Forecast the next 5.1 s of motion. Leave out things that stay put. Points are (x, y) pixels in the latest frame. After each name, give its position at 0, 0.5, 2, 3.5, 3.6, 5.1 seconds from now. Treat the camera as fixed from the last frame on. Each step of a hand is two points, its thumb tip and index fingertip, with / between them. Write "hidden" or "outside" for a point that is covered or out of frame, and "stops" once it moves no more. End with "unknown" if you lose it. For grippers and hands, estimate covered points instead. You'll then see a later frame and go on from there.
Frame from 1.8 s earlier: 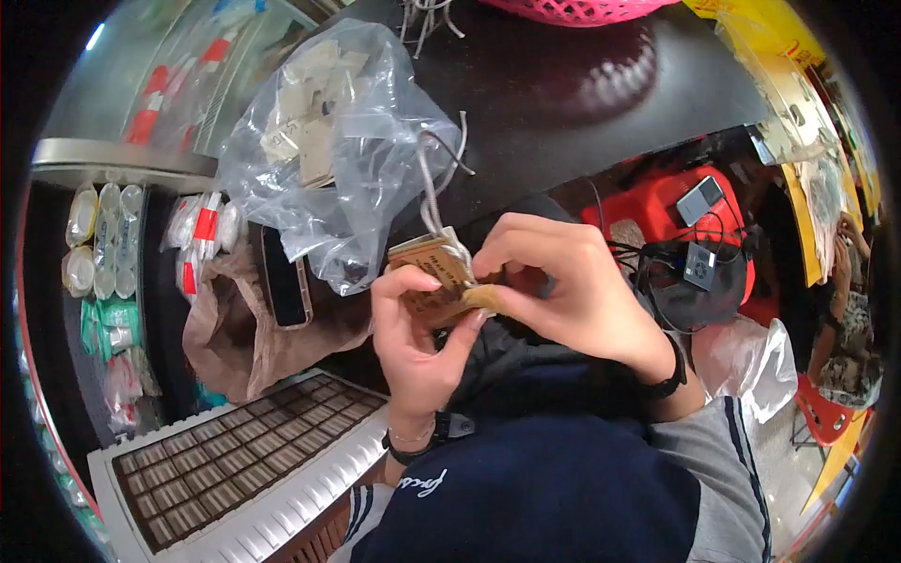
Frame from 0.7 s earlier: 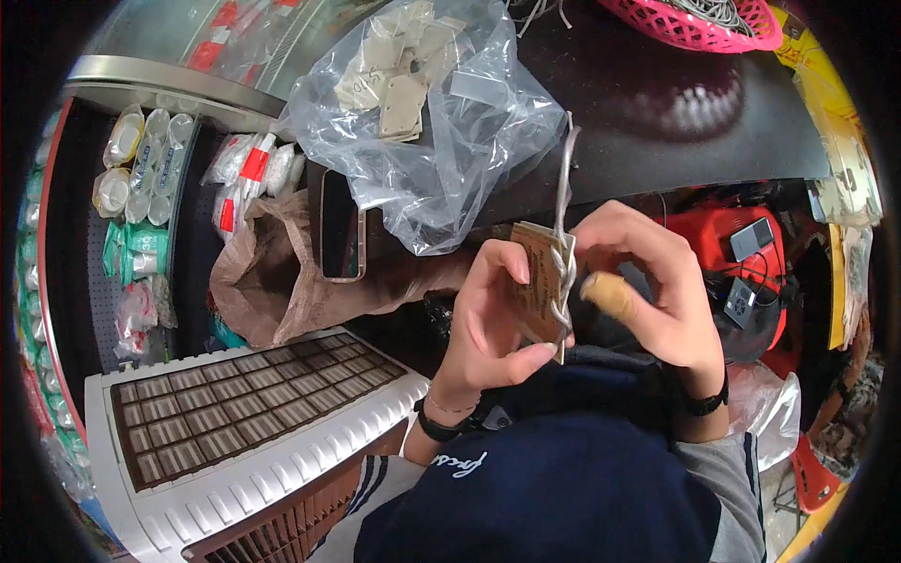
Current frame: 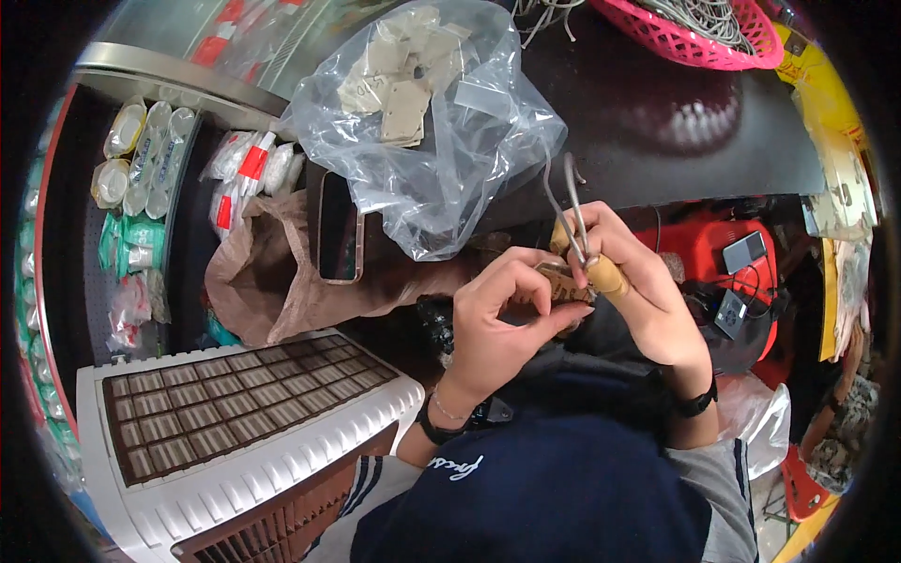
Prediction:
cardboard tag stack laced with grey cord: (563, 284) (582, 319) (533, 295) (560, 328) (559, 328) (532, 394)
left hand: (576, 307)/(544, 303) (586, 330)/(604, 308) (527, 305)/(529, 290) (538, 324)/(538, 295) (536, 322)/(536, 295) (398, 212)/(376, 195)
right hand: (585, 273)/(581, 281) (690, 158)/(649, 173) (565, 334)/(568, 319) (583, 315)/(556, 299) (581, 314)/(556, 295) (542, 370)/(481, 308)

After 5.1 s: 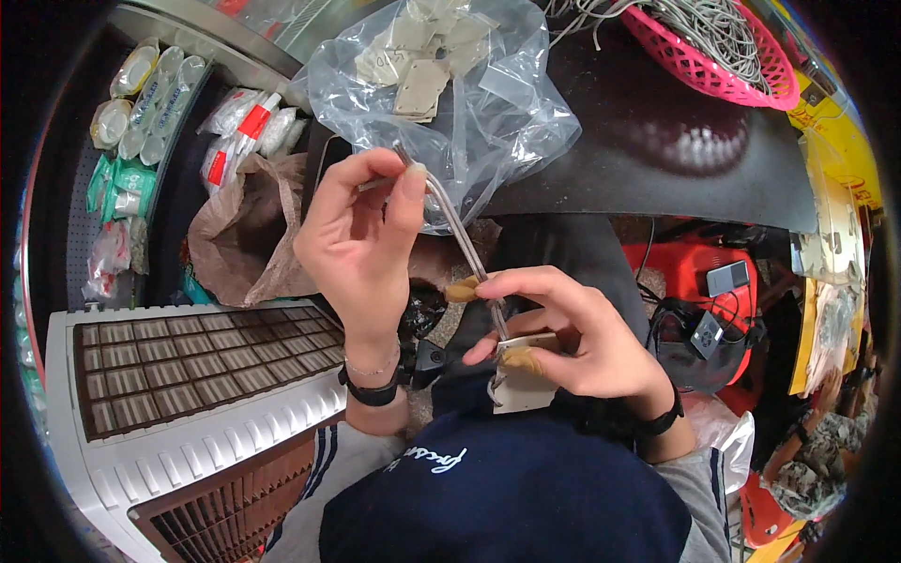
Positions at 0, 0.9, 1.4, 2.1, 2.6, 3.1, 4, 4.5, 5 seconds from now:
cardboard tag stack laced with grey cord: (524, 374) (698, 269) (848, 234) hidden hidden hidden hidden hidden hidden
brown printed tag: hidden hidden hidden hidden hidden hidden (679, 81) (627, 127) (606, 123)
beige card with punched holes: hidden hidden hidden hidden hidden hidden (413, 43) (567, 106) (596, 121)
left hand: (416, 175)/(395, 154) (350, 194)/(349, 145) (360, 186)/(357, 171) (393, 184)/(393, 167) (377, 198)/(379, 184) (384, 158)/(383, 144) (420, 83)/(379, 39) (573, 193)/(497, 24) (609, 242)/(544, 48)
right hand: (531, 355)/(481, 284) (699, 263)/(705, 180) (859, 241)/(860, 231) (809, 115)/(800, 99) (759, 63)/(744, 56) (766, 59)/(755, 58) (707, 89)/(708, 44) (667, 159)/(652, 86) (642, 212)/(611, 82)

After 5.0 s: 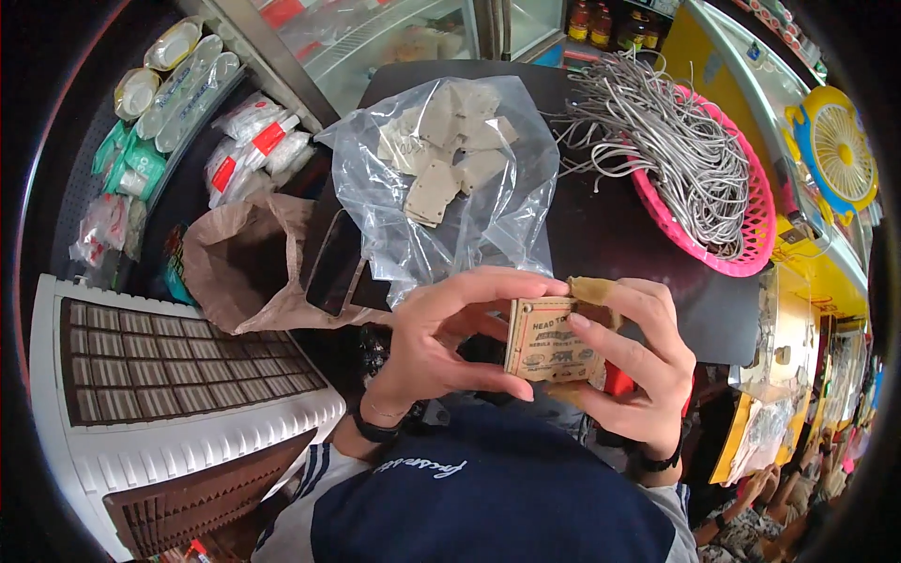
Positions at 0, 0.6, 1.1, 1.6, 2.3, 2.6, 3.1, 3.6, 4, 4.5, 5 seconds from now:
brown printed tag: (558, 341) (554, 338) (561, 337) (573, 309) (562, 286) (525, 273) (505, 216) (531, 231) (520, 241) (412, 237) (541, 283)
beige card with punched holes: (552, 338) (550, 337) (557, 336) (574, 306) (565, 285) (528, 272) (506, 214) (534, 230) (522, 238) (414, 232) (544, 277)
grey cord: hidden hidden hidden hidden hidden hidden (577, 266) (590, 329) (574, 313) (529, 312) (573, 340)
left hand: (532, 416)/(537, 277) (532, 415)/(545, 284) (539, 417)/(550, 286) (562, 369)/(566, 267) (542, 305)/(549, 269) (505, 291)/(516, 263) (541, 310)/(497, 211) (545, 326)/(521, 222) (523, 339)/(504, 229) (451, 360)/(393, 227) (528, 379)/(535, 282)
right hand: (565, 388)/(570, 322) (569, 387)/(565, 320) (566, 386)/(568, 321) (570, 362)/(585, 296) (648, 201)/(648, 179) (635, 192)/(632, 181) (527, 393)/(525, 376) (509, 423)/(509, 399) (616, 271)/(619, 227) (622, 298)/(614, 270) (637, 271)/(616, 240)

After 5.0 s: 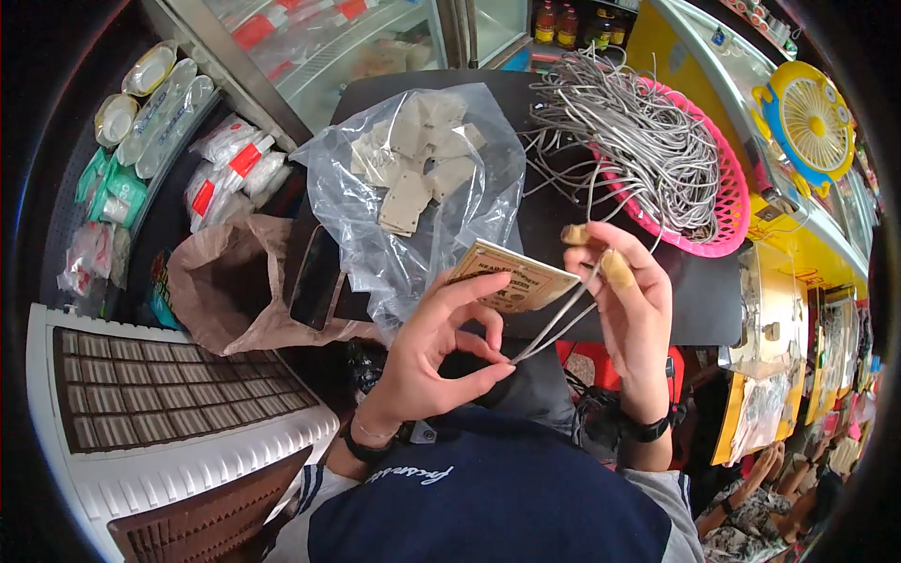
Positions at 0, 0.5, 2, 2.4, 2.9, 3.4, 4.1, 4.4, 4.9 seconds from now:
brown printed tag: (512, 279) (491, 269) (476, 263) (481, 269) (488, 272) (486, 265) (481, 264) (489, 266) (422, 239)
beige card with punched holes: (515, 273) (494, 266) (476, 259) (482, 266) (492, 270) (489, 263) (482, 262) (491, 264) (423, 237)
grey cord: (549, 332) (538, 354) (542, 346) (544, 352) (542, 347) (527, 353) (525, 355) (526, 349) (486, 331)
left hand: (509, 374)/(506, 278) (506, 308)/(487, 250) (501, 297)/(498, 262) (505, 304)/(500, 263) (513, 310)/(507, 269) (519, 305)/(507, 265) (513, 300)/(502, 268) (521, 298)/(514, 271) (462, 264)/(445, 238)
right hand: (607, 259)/(584, 232) (549, 299)/(540, 270) (546, 306)/(546, 290) (545, 304)/(546, 285) (547, 310)/(567, 304) (554, 297)/(570, 284) (540, 308)/(542, 287) (542, 298)/(547, 283) (562, 486)/(557, 476)

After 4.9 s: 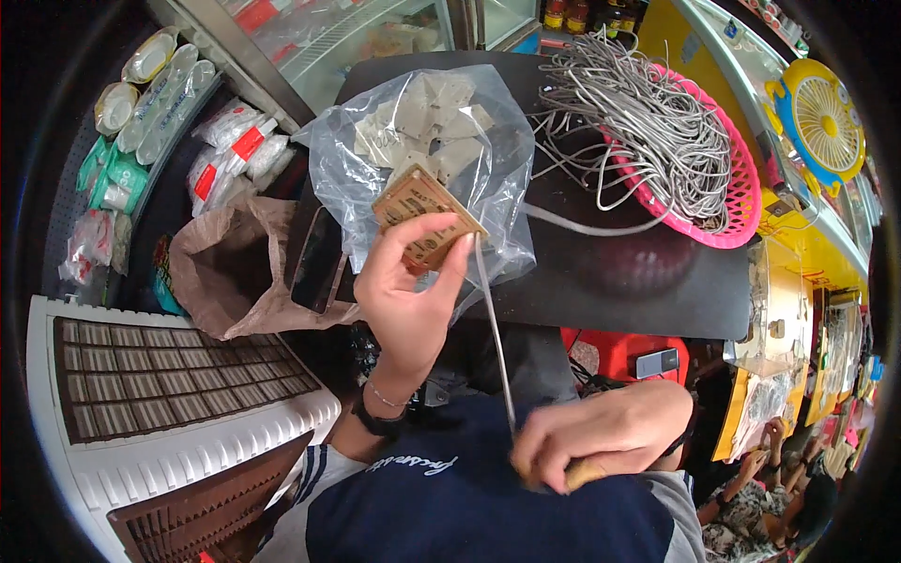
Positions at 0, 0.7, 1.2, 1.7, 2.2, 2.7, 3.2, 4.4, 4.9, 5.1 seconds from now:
brown printed tag: (427, 220) (204, 289) (365, 284) (383, 227) (230, 216) (202, 226) (389, 234) (215, 226) (361, 229) (431, 237)
beige card with punched holes: (428, 217) (206, 283) (370, 274) (387, 220) (231, 213) (204, 223) (395, 230) (216, 223) (365, 225) (433, 234)
grey cord: (493, 317) (388, 242) (479, 276) (495, 287) (418, 277) (419, 282) (481, 321) (404, 277) (464, 290) (507, 291)
left hand: (468, 246)/(451, 218) (244, 291)/(205, 282) (416, 306)/(375, 289) (433, 261)/(406, 225) (261, 217)/(227, 190) (224, 216)/(195, 199) (455, 281)/(394, 227) (229, 214)/(202, 202) (422, 266)/(358, 217) (492, 288)/(446, 235)
right hand: (569, 481)/(564, 470) (577, 270)/(574, 243) (514, 368)/(523, 312) (539, 323)/(523, 350) (565, 346)/(555, 376) (590, 349)/(578, 375) (503, 346)/(500, 260) (554, 336)/(562, 373) (506, 325)/(519, 258) (498, 313)/(512, 271)

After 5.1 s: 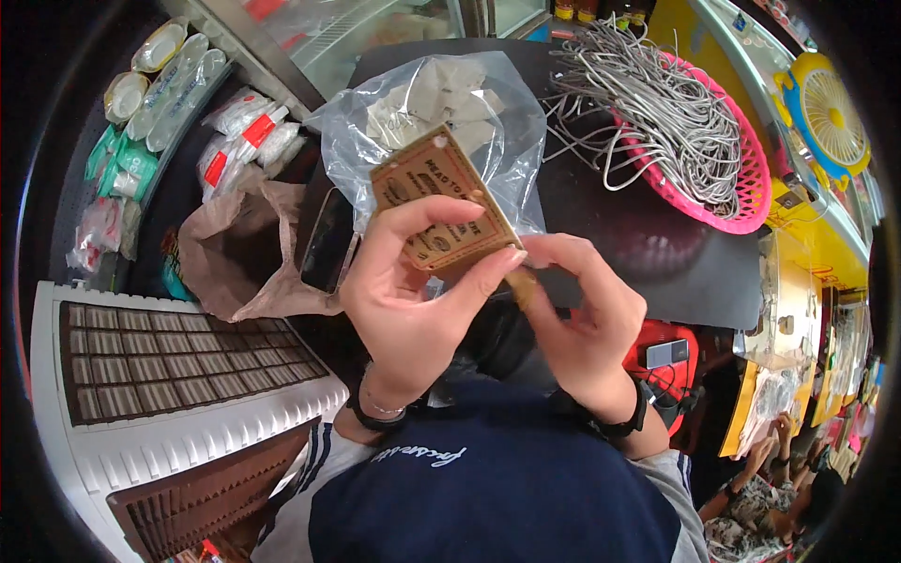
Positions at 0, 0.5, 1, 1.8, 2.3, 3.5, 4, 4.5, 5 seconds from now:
brown printed tag: (442, 205) (479, 220) (482, 223) (516, 276) (513, 290) (517, 298) (517, 292) (566, 297) (578, 293)
beige card with punched holes: (445, 203) (480, 218) (483, 222) (530, 250) (536, 251) (551, 258) (547, 249) stops
grey cord: (518, 262) (533, 270) (545, 270) (581, 307) (577, 318) (580, 341) (575, 328) hidden hidden
left hand: (503, 259)/(458, 203) (515, 277)/(498, 230) (524, 282)/(483, 173) (530, 332)/(531, 236) (543, 344)/(512, 247) (546, 355)/(495, 236) (545, 342)/(506, 251) (553, 315)/(575, 279) (558, 317)/(578, 281)
right hand: (509, 287)/(523, 242) (554, 275)/(549, 252) (562, 282)/(570, 270) (640, 258)/(658, 206) (593, 270)/(596, 236) (568, 305)/(566, 287) (581, 307)/(571, 273) (592, 302)/(580, 278) (583, 273)/(582, 256)

